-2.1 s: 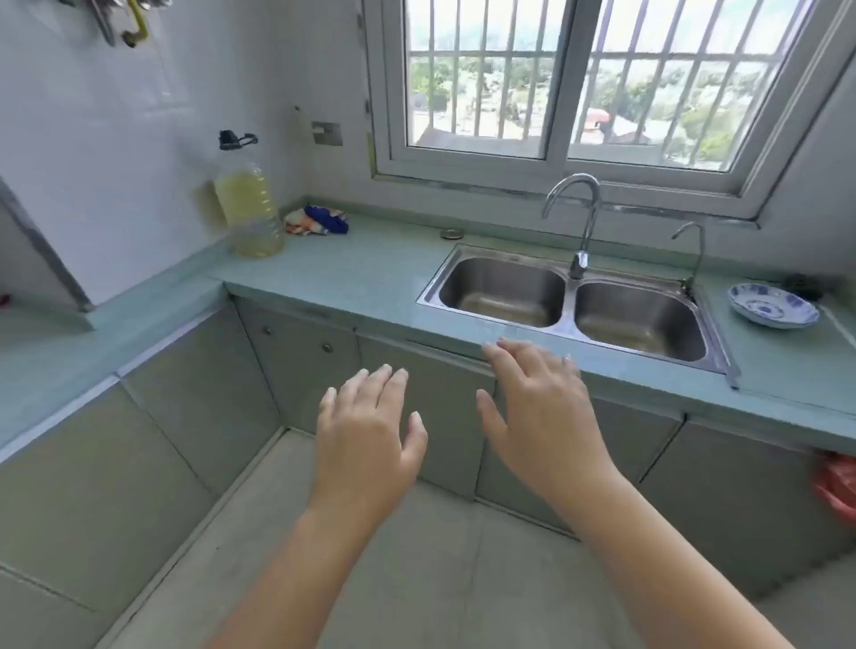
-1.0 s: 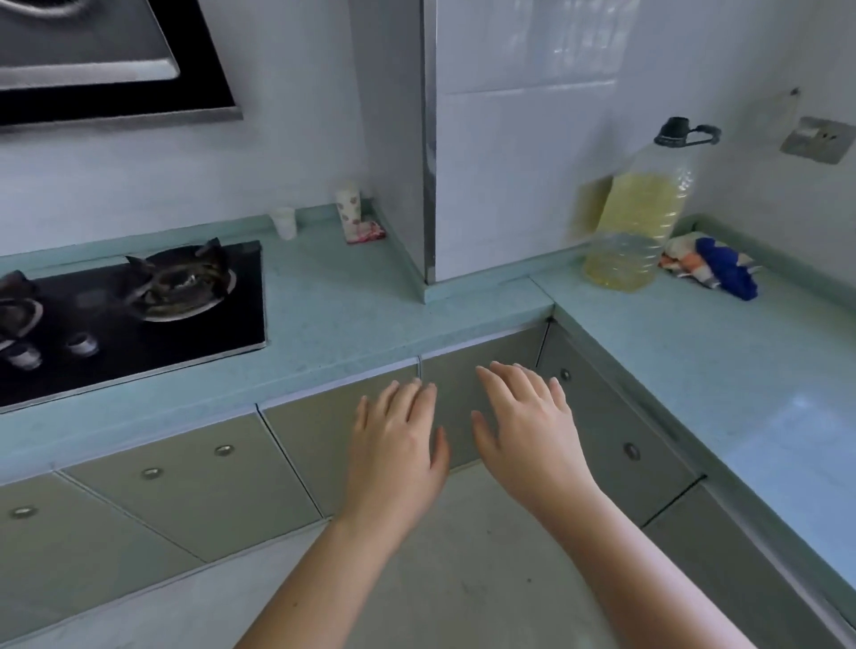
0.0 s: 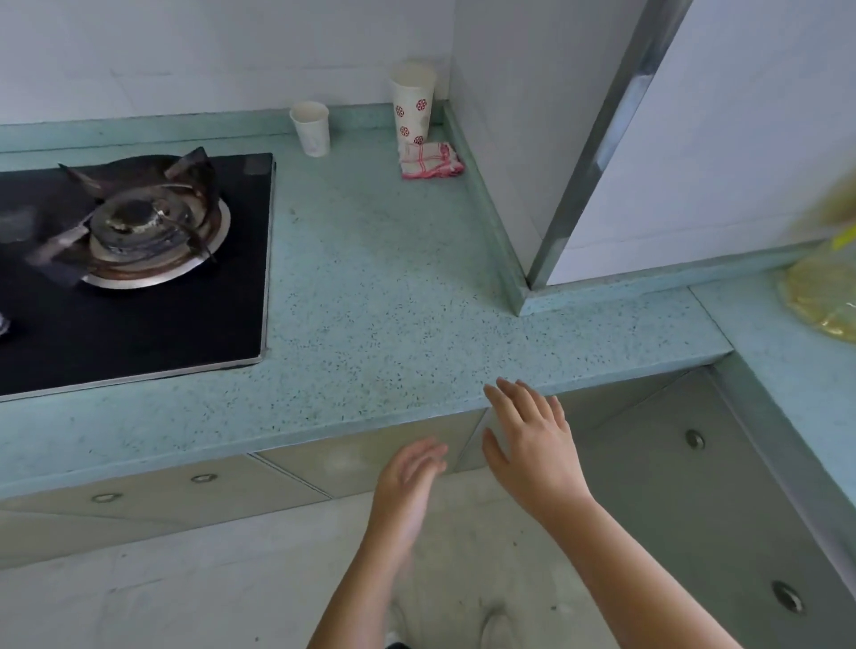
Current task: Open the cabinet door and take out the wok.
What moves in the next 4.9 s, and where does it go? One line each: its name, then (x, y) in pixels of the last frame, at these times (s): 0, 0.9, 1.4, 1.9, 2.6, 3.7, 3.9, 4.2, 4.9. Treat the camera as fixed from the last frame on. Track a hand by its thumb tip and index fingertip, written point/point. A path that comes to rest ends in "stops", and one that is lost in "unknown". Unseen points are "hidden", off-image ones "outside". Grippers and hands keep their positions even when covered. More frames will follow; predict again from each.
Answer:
olive-green cabinet door: (364, 460) (372, 460) (364, 463) (365, 495) (332, 539) (274, 566) (273, 566) (272, 566) (263, 521)
left hand: (444, 456)/(445, 439) (448, 413)/(444, 404) (459, 459)/(446, 448) (451, 548)/(430, 524) outside/(321, 645) outside outside outside (372, 553)/(327, 532)
right hand: (492, 433)/(492, 395) (455, 393)/(453, 369) (452, 411)/(451, 376) (423, 457)/(414, 407) (381, 483)/(374, 418) (380, 482)/(376, 421) (378, 484)/(376, 422) (379, 484)/(376, 422) (402, 510)/(406, 472)

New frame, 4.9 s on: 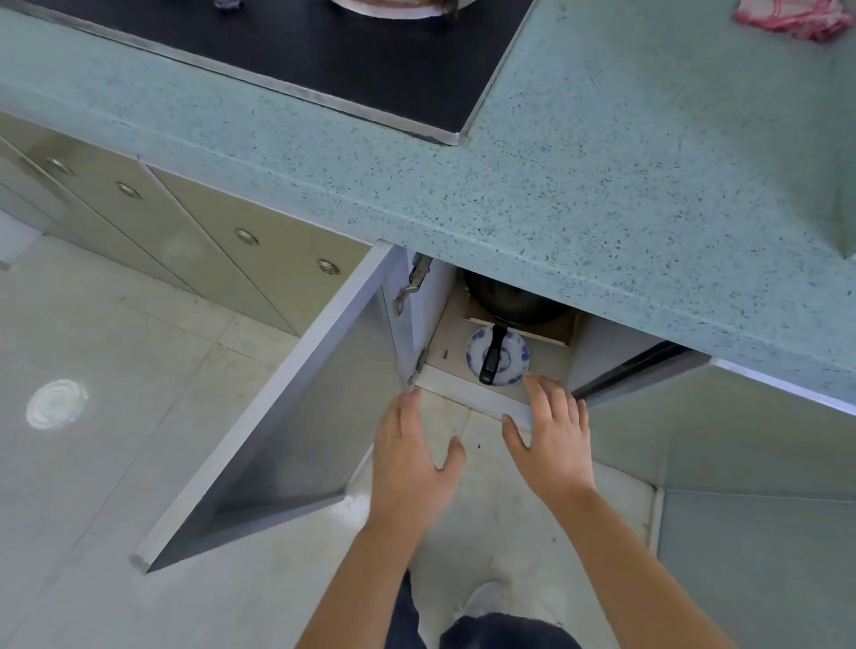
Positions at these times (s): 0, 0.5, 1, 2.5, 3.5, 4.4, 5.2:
black wok with long handle: (515, 297) (515, 297) (515, 297) (510, 317) (519, 332) (544, 419) hidden
left hand: (456, 432)/(419, 381) (480, 375)/(474, 352) (487, 351)/(479, 334) (505, 369)/(500, 343) (508, 420)/(506, 399) (518, 572)/(511, 531) outside
right hand: (504, 414)/(524, 381) (495, 373)/(508, 354) (497, 339)/(504, 339) (492, 339)/(493, 344) (490, 382)/(490, 395) (472, 499)/(474, 515) outside

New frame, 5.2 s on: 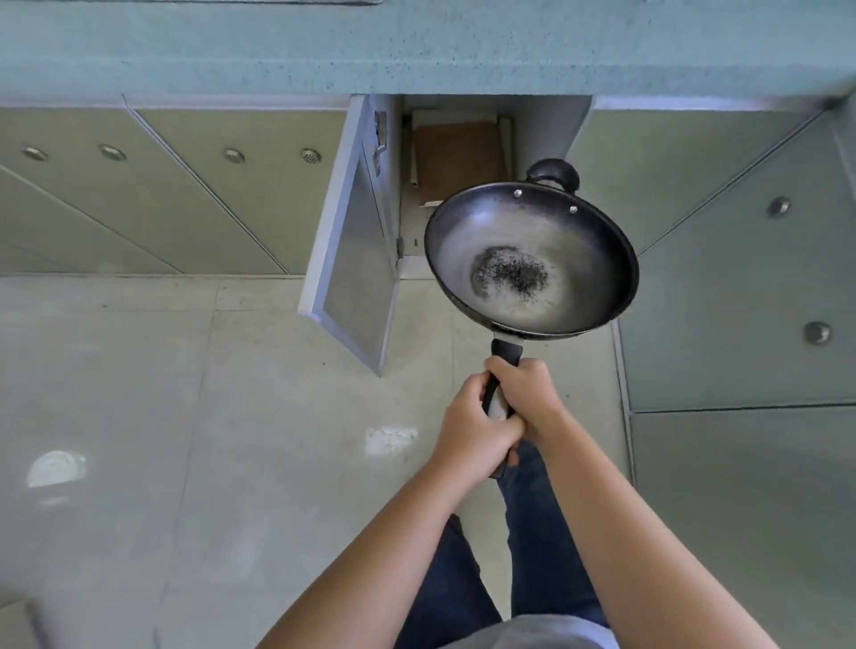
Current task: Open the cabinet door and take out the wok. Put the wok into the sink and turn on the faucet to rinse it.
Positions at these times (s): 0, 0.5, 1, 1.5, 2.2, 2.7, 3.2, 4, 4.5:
black wok with long handle: (531, 260) (674, 237) outside outside outside outside outside outside outside
left hand: (515, 416)/(511, 379) (601, 460)/(605, 407) outside outside outside outside outside outside outside
right hand: (486, 367)/(494, 379) (570, 375)/(586, 398) (855, 430)/outside outside outside outside outside outside outside

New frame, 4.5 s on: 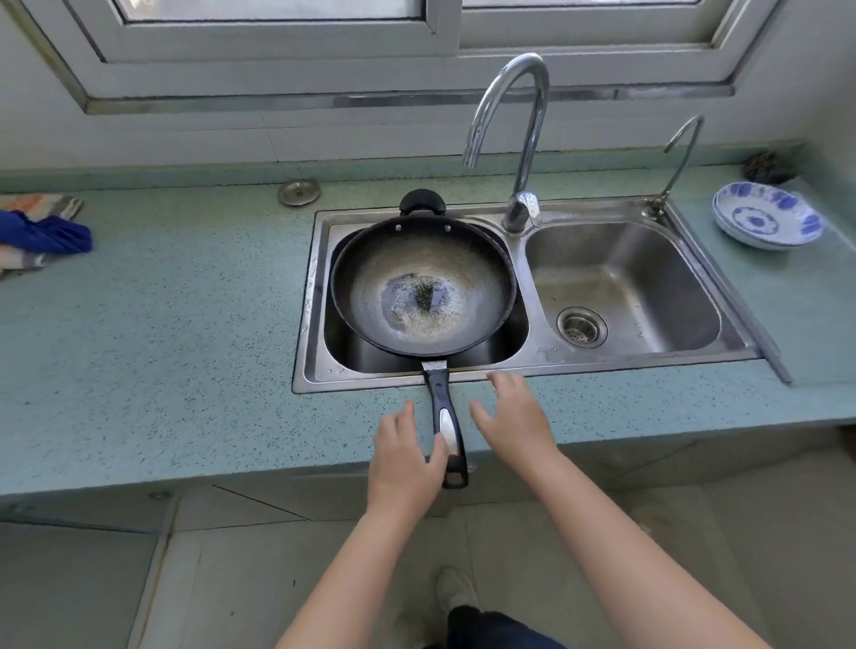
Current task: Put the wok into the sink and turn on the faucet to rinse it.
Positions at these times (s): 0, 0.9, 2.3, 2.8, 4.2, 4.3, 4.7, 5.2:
left hand: (439, 429)/(406, 391) (503, 357)/(491, 333) (521, 309)/(514, 299) (483, 345)/(474, 325) (458, 429)/(444, 399) (451, 434)/(440, 401) (448, 443)/(438, 409) (461, 434)/(444, 398)
right hand: (473, 396)/(488, 371) (551, 295)/(559, 265) (539, 229)/(532, 204) (517, 296)/(523, 273) (424, 403)/(428, 406) (418, 402)/(431, 401) (420, 406)/(442, 402) (431, 407)/(432, 407)

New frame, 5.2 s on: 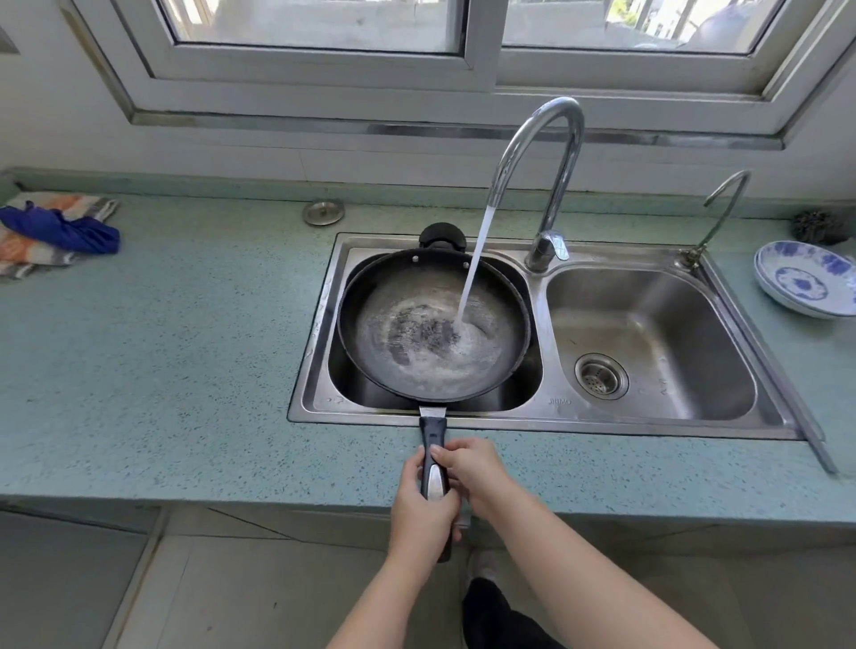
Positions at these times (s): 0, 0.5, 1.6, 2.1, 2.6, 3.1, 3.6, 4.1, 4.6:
black wok with long handle: (435, 325) (424, 313) (445, 315) (450, 310) (447, 309) (447, 297) (457, 288) (453, 292) (446, 296)
left hand: (455, 491)/(441, 449) (445, 476)/(415, 435) (452, 485)/(443, 452) (444, 494)/(441, 455) (428, 481)/(430, 443) (421, 488)/(424, 443) (458, 471)/(458, 450) (457, 462)/(457, 449) (454, 462)/(449, 455)
right hand: (427, 454)/(428, 455) (418, 449)/(413, 450) (426, 443)/(433, 446) (436, 430)/(420, 441) (421, 432)/(414, 439) (408, 424)/(411, 433) (437, 406)/(459, 405) (438, 406)/(445, 409) (428, 412)/(442, 416)

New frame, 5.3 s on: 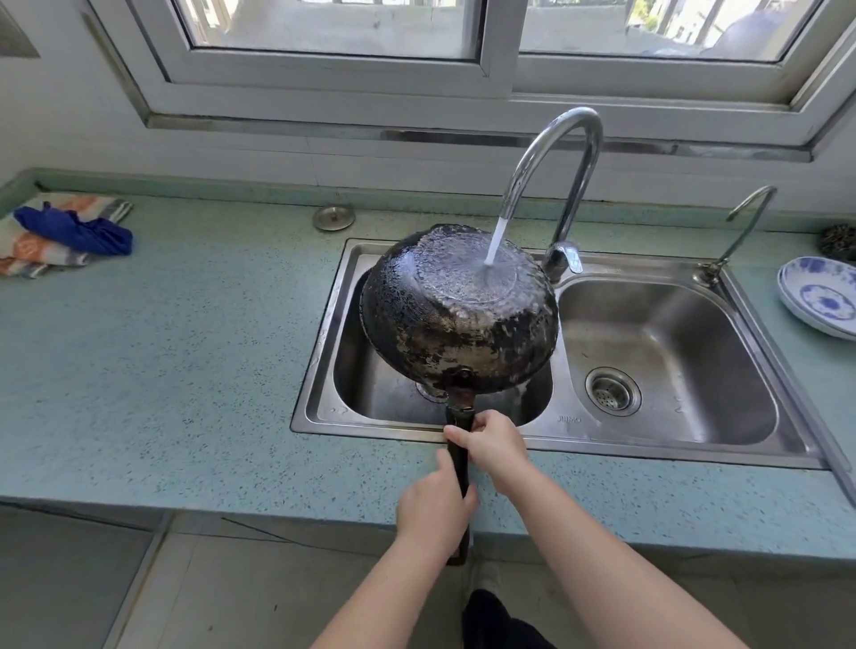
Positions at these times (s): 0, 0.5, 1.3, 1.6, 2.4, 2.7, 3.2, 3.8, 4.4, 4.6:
black wok with long handle: (457, 308) (457, 308) (458, 308) (458, 308) (458, 310) (458, 309) (457, 309) (455, 307) (416, 301) (424, 298)
left hand: (471, 472)/(447, 453) (470, 474)/(444, 452) (467, 473)/(443, 458) (466, 473)/(443, 459) (467, 473)/(446, 459) (468, 473)/(446, 462) (469, 472)/(447, 462) (460, 473)/(439, 466) (428, 465)/(410, 459) (422, 467)/(410, 475)
right hand: (443, 425)/(462, 434) (443, 425)/(465, 430) (436, 426)/(464, 426) (438, 427)/(464, 429) (437, 427)/(463, 429) (438, 425)/(464, 428) (437, 425)/(464, 426) (429, 423)/(454, 423) (411, 420)/(416, 422) (418, 418)/(419, 424)

